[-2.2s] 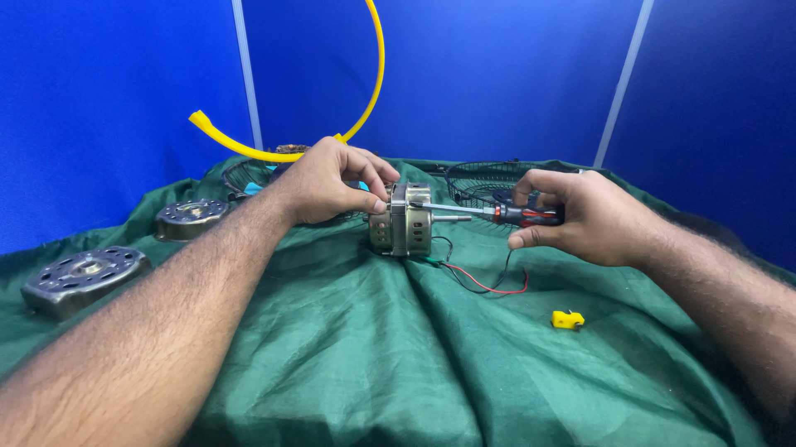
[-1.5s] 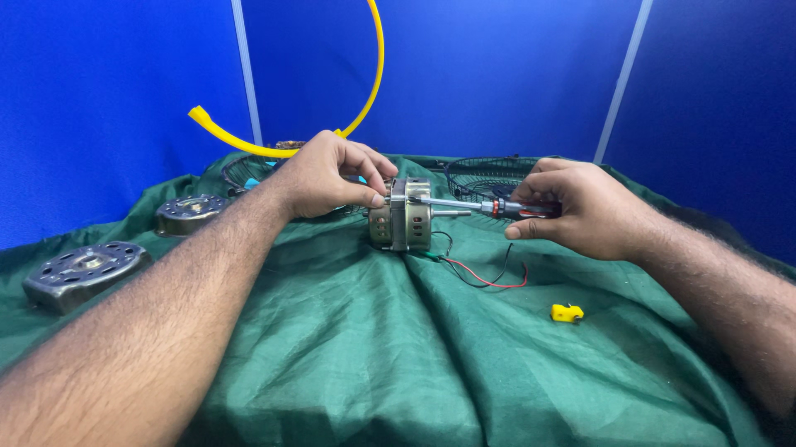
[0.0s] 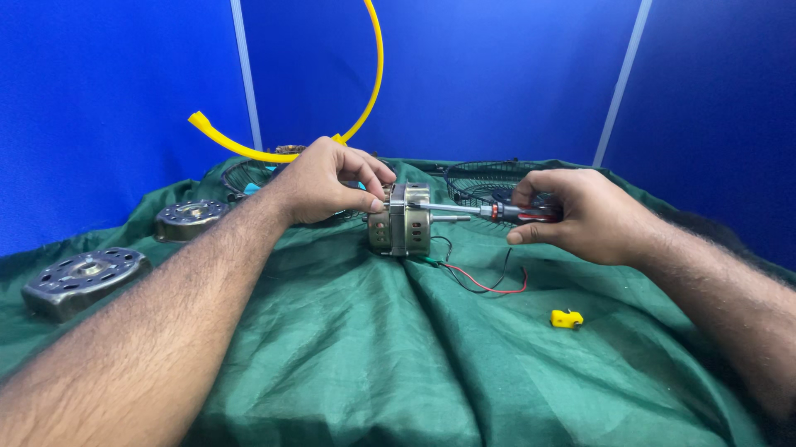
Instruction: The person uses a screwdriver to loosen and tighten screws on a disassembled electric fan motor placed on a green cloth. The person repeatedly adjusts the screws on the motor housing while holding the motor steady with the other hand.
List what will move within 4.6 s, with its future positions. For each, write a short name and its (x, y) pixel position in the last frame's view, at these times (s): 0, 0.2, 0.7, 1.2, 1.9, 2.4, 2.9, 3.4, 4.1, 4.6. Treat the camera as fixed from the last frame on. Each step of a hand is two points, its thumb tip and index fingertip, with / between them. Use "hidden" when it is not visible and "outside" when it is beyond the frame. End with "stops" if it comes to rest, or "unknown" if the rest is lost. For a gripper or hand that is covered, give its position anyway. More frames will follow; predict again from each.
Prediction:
screwdriver with red and black handle: (496, 212) (496, 213) (495, 211) (495, 211) (495, 213) (496, 216) (498, 215) (497, 216) (511, 210) (506, 185)
left hand: (374, 210)/(379, 199) (374, 210)/(379, 200) (372, 210)/(379, 200) (374, 210)/(379, 201) (373, 210)/(378, 201) (372, 210)/(378, 199) (374, 212)/(379, 201) (372, 209)/(376, 200) (382, 182)/(392, 171) (381, 210)/(378, 201)
right hand: (505, 243)/(520, 212) (507, 236)/(521, 217) (504, 237)/(504, 203) (504, 227)/(511, 213) (506, 216)/(503, 215) (502, 242)/(514, 216) (505, 244)/(519, 214) (502, 244)/(513, 219) (514, 228)/(523, 218) (512, 202)/(519, 212)

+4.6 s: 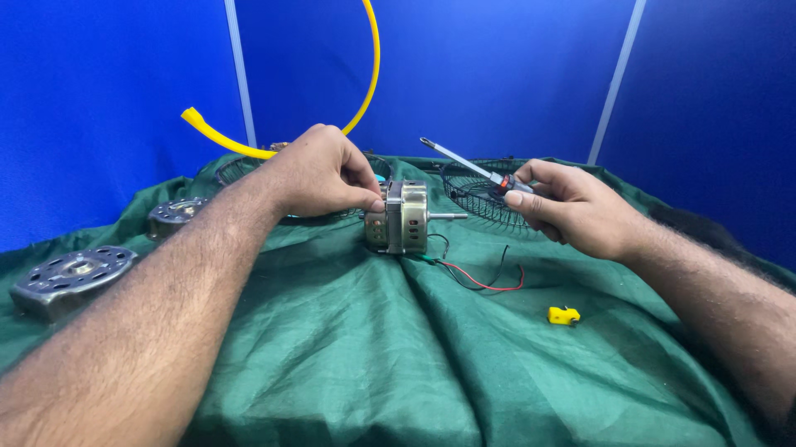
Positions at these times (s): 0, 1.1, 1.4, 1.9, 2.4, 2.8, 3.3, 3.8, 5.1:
screwdriver with red and black handle: (504, 181) (409, 163) (408, 169) (451, 137) (441, 143) (439, 153) (449, 142) stops
long silver screw: (399, 201) (404, 199) (406, 196) (425, 187) (427, 190) (428, 195) (427, 190) (420, 181) hidden
left hand: (377, 206)/(374, 197) (382, 208)/(383, 197) (384, 201)/(383, 192) (409, 182)/(413, 166) (418, 194)/(418, 185) (418, 197)/(418, 190) (417, 190)/(417, 188) (406, 184)/(402, 177) (228, 209)/(220, 211)
right hand: (510, 198)/(516, 208) (413, 206)/(415, 200) (421, 203)/(425, 193) (443, 184)/(443, 188) (432, 188)/(440, 190) (432, 195)/(438, 197) (433, 189)/(437, 192) (432, 183)/(438, 185) (430, 190)/(434, 191)

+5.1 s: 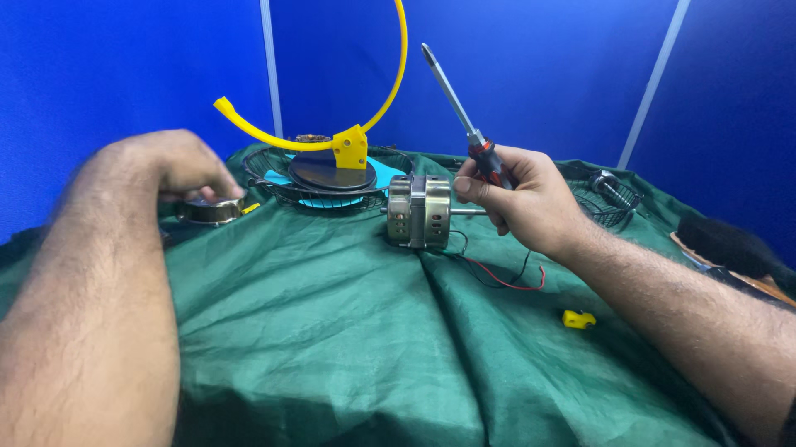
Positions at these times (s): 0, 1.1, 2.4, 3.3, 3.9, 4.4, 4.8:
screwdriver with red and black handle: (479, 143) (520, 161) (567, 158) (519, 195) (538, 182) (555, 216) (561, 209)
metal fan motor with wires: (419, 212) (419, 212) (456, 214) (459, 202) (450, 228) stops
left hand: (257, 197)/(249, 199) (454, 319)/(448, 280) (476, 211)/(504, 179) (454, 239)/(458, 170) (445, 235)/(442, 191) (430, 216)/(428, 207) (432, 217)/(428, 209)
right hand: (457, 186)/(460, 188) (516, 208)/(531, 212) (562, 212)/(579, 208) (504, 180)/(503, 207) (555, 174)/(536, 211) (583, 219)/(559, 227) (589, 204)/(568, 217)

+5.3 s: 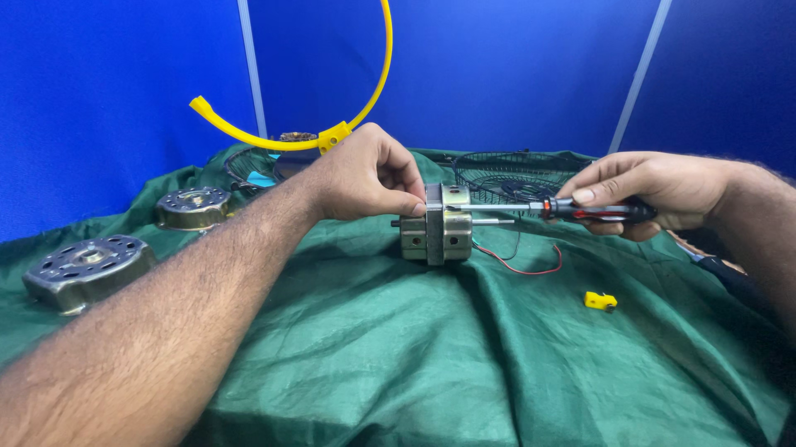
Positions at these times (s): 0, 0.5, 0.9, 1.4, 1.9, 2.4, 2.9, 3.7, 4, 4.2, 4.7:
left hand: (419, 210)/(417, 204) (418, 209)/(418, 205) (422, 215)/(420, 212) (437, 244)/(451, 166) (440, 235)/(447, 173) (436, 249)/(449, 171) (433, 245)/(447, 175) (412, 207)/(408, 203) stops
right hand: (570, 197)/(553, 217) (573, 194)/(570, 217) (571, 203)/(561, 218) (566, 198)/(559, 233) (566, 205)/(574, 221) (566, 188)/(568, 221) (554, 225)/(558, 208) (575, 230)/(557, 214) (586, 197)/(563, 206) (578, 220)/(560, 217) (564, 181)/(555, 204)

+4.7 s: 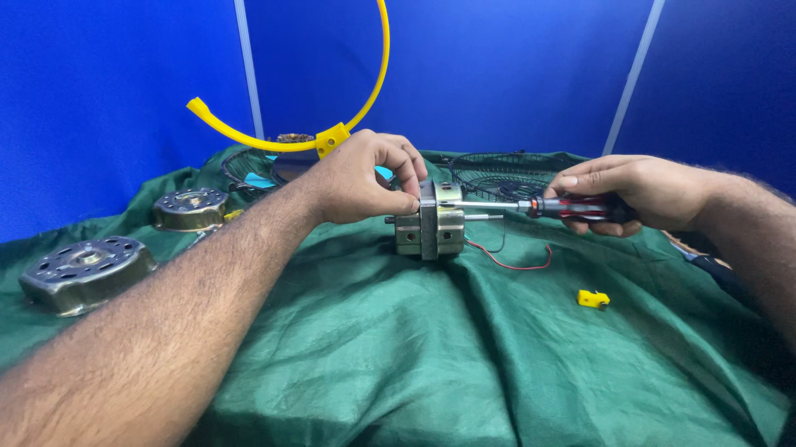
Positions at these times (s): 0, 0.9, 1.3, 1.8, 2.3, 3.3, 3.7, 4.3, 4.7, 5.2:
right hand: (561, 183)/(552, 205) (558, 219)/(552, 220) (562, 179)/(552, 204) (561, 190)/(559, 216) (551, 194)/(543, 214) (562, 181)/(570, 213) (563, 180)/(571, 213) (576, 190)/(553, 200) (565, 188)/(546, 217) (561, 228)/(546, 219)

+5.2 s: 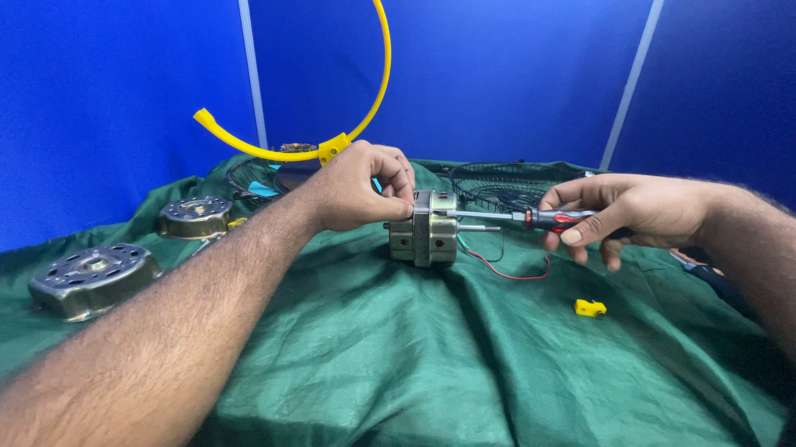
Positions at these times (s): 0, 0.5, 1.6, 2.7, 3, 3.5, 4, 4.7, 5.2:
right hand: (562, 236)/(546, 226) (557, 230)/(550, 227) (565, 210)/(548, 222) (574, 228)/(547, 231) (578, 198)/(553, 211) (575, 215)/(547, 226) (572, 225)/(557, 232) (585, 215)/(569, 223) (565, 214)/(572, 256)

